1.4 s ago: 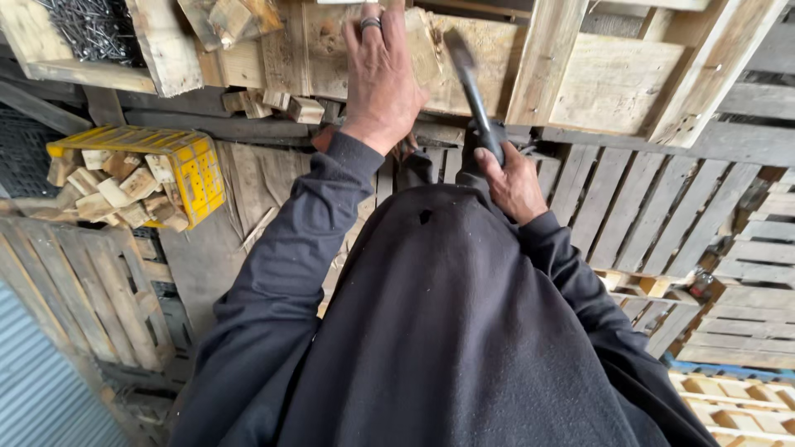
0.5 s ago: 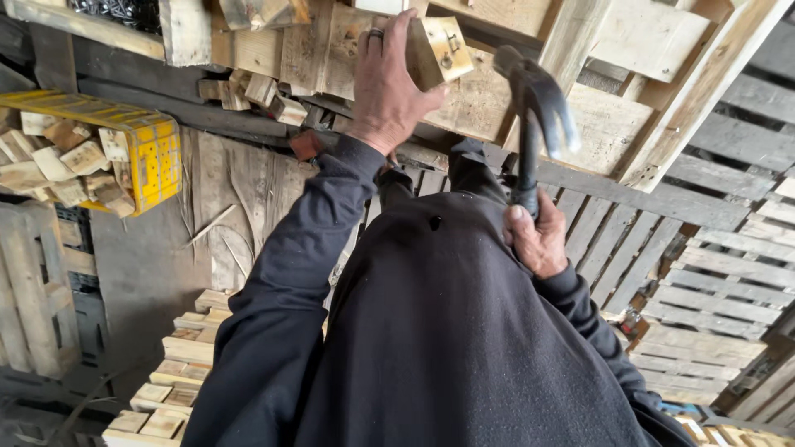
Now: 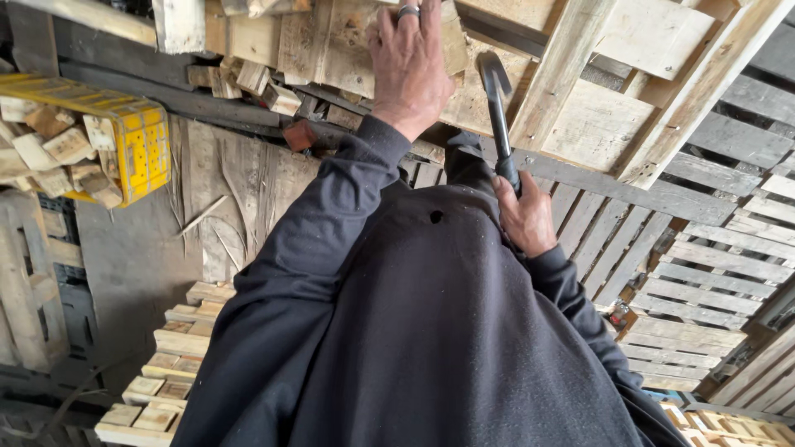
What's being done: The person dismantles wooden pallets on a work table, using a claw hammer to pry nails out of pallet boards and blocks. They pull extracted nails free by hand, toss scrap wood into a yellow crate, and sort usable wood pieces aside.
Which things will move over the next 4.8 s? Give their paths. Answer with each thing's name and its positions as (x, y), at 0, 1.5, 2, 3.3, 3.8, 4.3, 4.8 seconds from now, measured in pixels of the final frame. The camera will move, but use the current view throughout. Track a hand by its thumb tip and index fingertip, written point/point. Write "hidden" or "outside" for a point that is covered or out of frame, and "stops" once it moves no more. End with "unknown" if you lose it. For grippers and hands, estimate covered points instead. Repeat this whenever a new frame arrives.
claw hammer with black grip: (499, 122) (683, 328) (674, 279) (491, 120) (543, 119) (519, 127) (504, 140)
wood block with orange streak: (445, 43) (437, 56) (441, 52) (438, 45) (332, 56) (330, 63) (330, 63)
left hand: (435, 67)/outside (450, 98)/(405, 39) (453, 99)/(407, 35) (446, 89)/(408, 28) (368, 85)/(299, 67) outside outside
right hand: (499, 183)/(506, 191) (625, 316)/(583, 241) (586, 277)/(557, 214) (486, 183)/(490, 180) (527, 170)/(521, 183) (513, 176)/(509, 189) (504, 178)/(505, 184)

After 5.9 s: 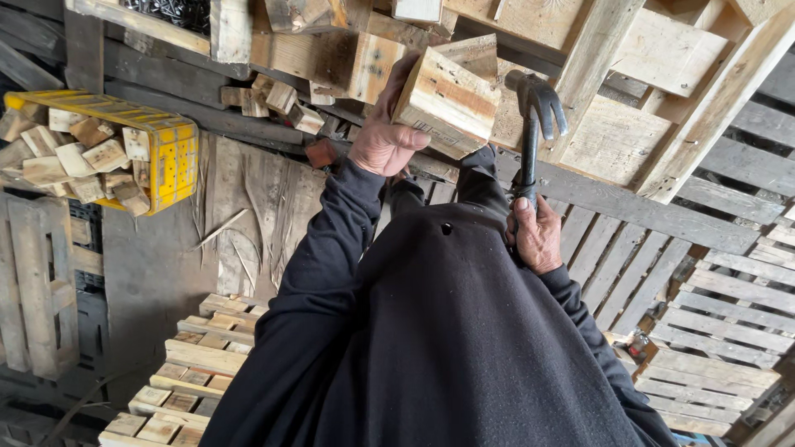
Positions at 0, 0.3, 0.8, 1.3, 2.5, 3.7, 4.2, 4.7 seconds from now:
claw hammer with black grip: (530, 143) (545, 145) (526, 125) (592, 113) (759, 213) (600, 118) (593, 124) (511, 119)
pale wood block with reddish grain: (446, 103) (453, 77) (458, 48) (479, 53) (490, 68) (518, 35) (484, 68) (465, 72)
left hand: (421, 143)/(420, 51) (436, 75)/(440, 71) (466, 77)/(405, 39) (471, 91)/(439, 39) (470, 111)/(446, 51) (518, 92)/outside (512, 99)/(443, 49) (398, 58)/(371, 28)
right hand: (523, 198)/(513, 206) (532, 202)/(522, 207) (522, 174)/(520, 184) (571, 182)/(555, 194) (684, 238)/(652, 196) (590, 157)/(580, 176) (585, 169)/(576, 181) (507, 162)/(507, 179)

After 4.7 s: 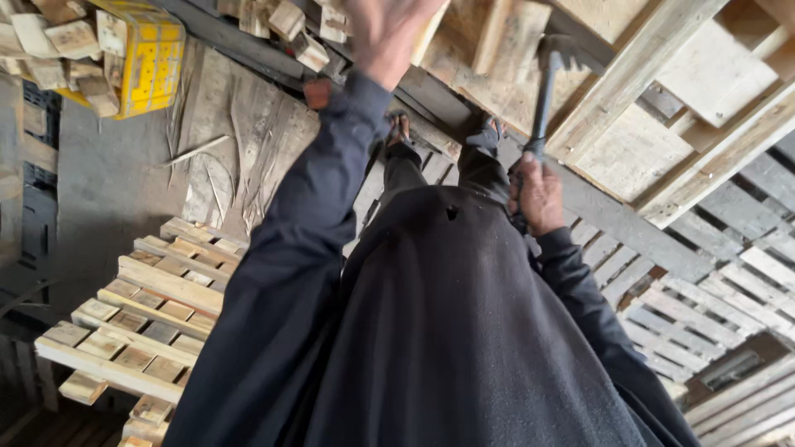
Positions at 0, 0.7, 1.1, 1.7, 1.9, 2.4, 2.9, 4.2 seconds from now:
claw hammer with black grip: (544, 106) (709, 232) (583, 35) (729, 103) (653, 138) (528, 92) (650, 100) (542, 114)
pale wood block with reddish grain: (512, 37) (471, 6) (475, 5) (473, 12) (474, 14) (469, 14) outside hidden
left hand: outside (462, 49)/outside (470, 47)/outside (463, 61)/(429, 2) (460, 59)/(430, 3) (472, 60)/(435, 1) outside (479, 36)/outside
right hand: (527, 151)/(520, 169) (662, 252)/(619, 191) (554, 131)/(543, 144) (588, 195)/(567, 173) (545, 174)/(537, 170) (528, 157)/(523, 172) (623, 156)/(613, 169) (514, 178)/(508, 188)

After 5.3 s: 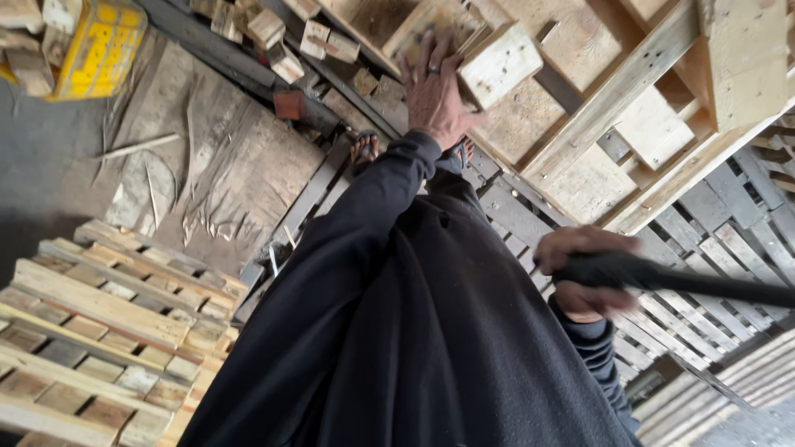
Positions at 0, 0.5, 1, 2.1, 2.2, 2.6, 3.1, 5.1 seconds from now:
claw hammer with black grip: (689, 282) (671, 214) (539, 157) (563, 120) (563, 123) (561, 119) (506, 148) (518, 145)
whitish wood block with nails: (499, 66) (505, 65) (502, 68) outside outside outside (446, 82) (468, 76)
left hand: (490, 114)/(454, 48) (491, 116)/(461, 54) (485, 118)/(457, 45) outside outside outside (397, 46)/(439, 96) (447, 103)/(437, 33)
right hand: (602, 292)/(586, 250) (608, 240)/(586, 220) (500, 204)/(485, 216) (547, 155)/(530, 175) (548, 156)/(532, 176) (543, 151)/(524, 170) (476, 199)/(470, 207) (500, 193)/(494, 200)

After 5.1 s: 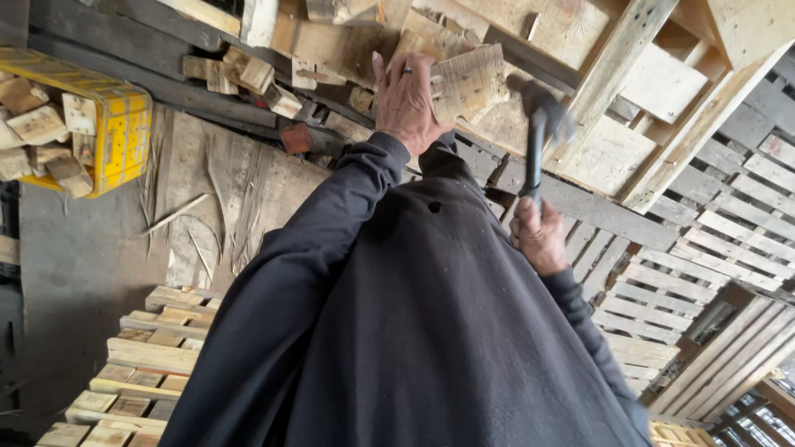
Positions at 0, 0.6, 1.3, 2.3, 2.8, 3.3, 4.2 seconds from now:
claw hammer with black grip: (537, 147) (551, 138) (688, 274) (574, 117) (552, 128) (533, 133) (521, 161)
whitish wood block with nails: (468, 82) (479, 77) (499, 90) outside outside outside hidden
weathered grey-brown wood block: outside outside outside outside outside outside (443, 91)
left hand: (455, 116)/(431, 58) (461, 118)/(438, 60) (483, 133)/(463, 72) outside unknown
right hand: (530, 197)/(525, 203) (527, 199)/(518, 206) (565, 247)/(561, 230) (562, 173)/(546, 186) (543, 166)/(532, 185) (525, 162)/(514, 181) (506, 207)/(491, 221)

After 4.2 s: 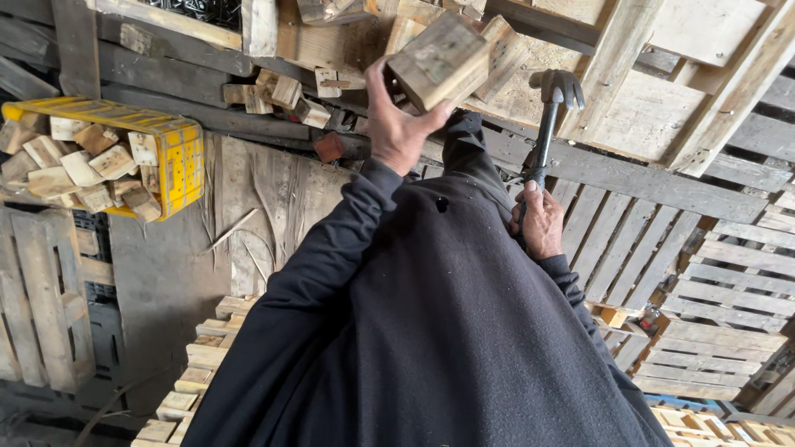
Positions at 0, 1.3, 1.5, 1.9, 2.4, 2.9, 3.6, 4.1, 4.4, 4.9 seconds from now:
claw hammer with black grip: (547, 130) (778, 310) (542, 121) (737, 278) (549, 108) (582, 129) (509, 123) (538, 134) (682, 102) (584, 73)
weathered grey-brown wood block: (439, 62) (515, 47) (515, 47) (521, 47) (512, 55) (500, 80) (452, 49) (478, 36) (479, 36) (482, 25)
left hand: (448, 103)/(399, 56) (500, 93)/(475, 24) (504, 96)/(479, 26) (508, 96)/(484, 27) (508, 95)/(483, 34) (466, 72)/(485, 100) (400, 45)/(443, 73) (437, 78)/(429, 83) (487, 94)/(427, 38) (484, 85)/(439, 18)
right hand: (534, 182)/(521, 200) (703, 308)/(675, 241) (554, 183)/(563, 176) (597, 244)/(591, 203) (550, 176)/(545, 183) (568, 187)/(555, 204) (515, 167)/(516, 186) (532, 180)/(527, 195) (600, 200)/(582, 187) (568, 144)/(554, 157)

